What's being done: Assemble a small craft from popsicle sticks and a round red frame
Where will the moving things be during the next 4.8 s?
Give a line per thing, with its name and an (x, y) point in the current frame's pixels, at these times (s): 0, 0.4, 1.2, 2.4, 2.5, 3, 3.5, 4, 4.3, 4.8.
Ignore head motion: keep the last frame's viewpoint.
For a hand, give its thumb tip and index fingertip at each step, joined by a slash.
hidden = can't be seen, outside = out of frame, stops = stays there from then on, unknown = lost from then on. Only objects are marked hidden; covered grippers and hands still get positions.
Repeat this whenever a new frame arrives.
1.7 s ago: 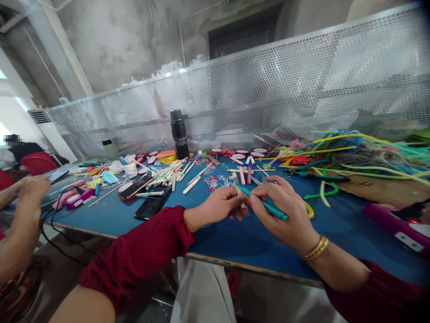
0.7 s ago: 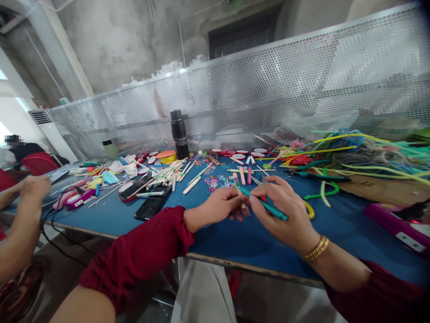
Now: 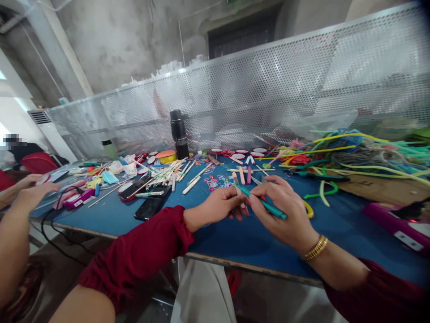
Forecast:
teal marker pen: (262, 203) (264, 202) (264, 202) (268, 199) (270, 194) (269, 198) (263, 214) (267, 219) (267, 219) (268, 223)
small wooden popsicle stick: (239, 193) (239, 192) (239, 194) (236, 191) (238, 192) (231, 197) (237, 205) stops
left hand: (256, 196)/(244, 206) (255, 196)/(246, 205) (256, 196)/(246, 207) (252, 192)/(246, 203) (250, 194)/(246, 201) (239, 202)/(240, 207) (243, 214)/(242, 216) (245, 215)/(243, 219) (245, 218)/(243, 220) (242, 217)/(241, 222)
right hand: (251, 196)/(254, 200) (253, 195)/(256, 200) (253, 194)/(256, 197) (257, 192)/(256, 191) (258, 189)/(253, 185) (259, 194)/(260, 192) (256, 208)/(255, 209) (259, 213)/(261, 220) stops

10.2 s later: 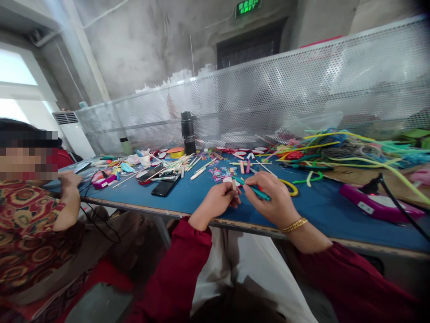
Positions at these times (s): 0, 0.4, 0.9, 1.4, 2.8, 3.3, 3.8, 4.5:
teal marker pen: (253, 189) (254, 190) (254, 189) (255, 190) (254, 190) (254, 189) (253, 189) (241, 206)
small wooden popsicle stick: (234, 184) (234, 184) (234, 184) (234, 183) (234, 184) (234, 184) (233, 184) (219, 167)
left hand: (239, 192)/(238, 196) (240, 191)/(238, 195) (239, 191)/(237, 195) (238, 191)/(237, 195) (239, 191)/(237, 195) (238, 192)/(237, 195) (238, 191)/(237, 195) (224, 169)/(227, 170)
right hand: (245, 186)/(247, 188) (245, 186)/(247, 188) (246, 186)/(247, 188) (247, 187)/(249, 190) (245, 187)/(246, 189) (246, 186)/(247, 189) (245, 186)/(247, 188) (224, 213)/(224, 207)

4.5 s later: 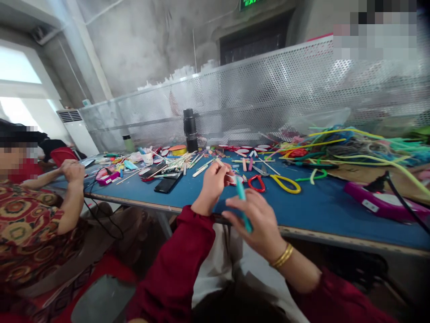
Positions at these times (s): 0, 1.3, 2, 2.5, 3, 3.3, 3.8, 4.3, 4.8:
teal marker pen: (243, 203) (250, 160) (253, 142) (254, 149) (250, 172) stops
small wooden popsicle stick: (220, 164) hidden (231, 165) (232, 170) stops
right hand: (225, 209)/(226, 204) (233, 168)/(240, 165) (252, 132)/(244, 138) (245, 146)/(246, 145) (242, 169)/(244, 169) (243, 170)/(245, 173) stops

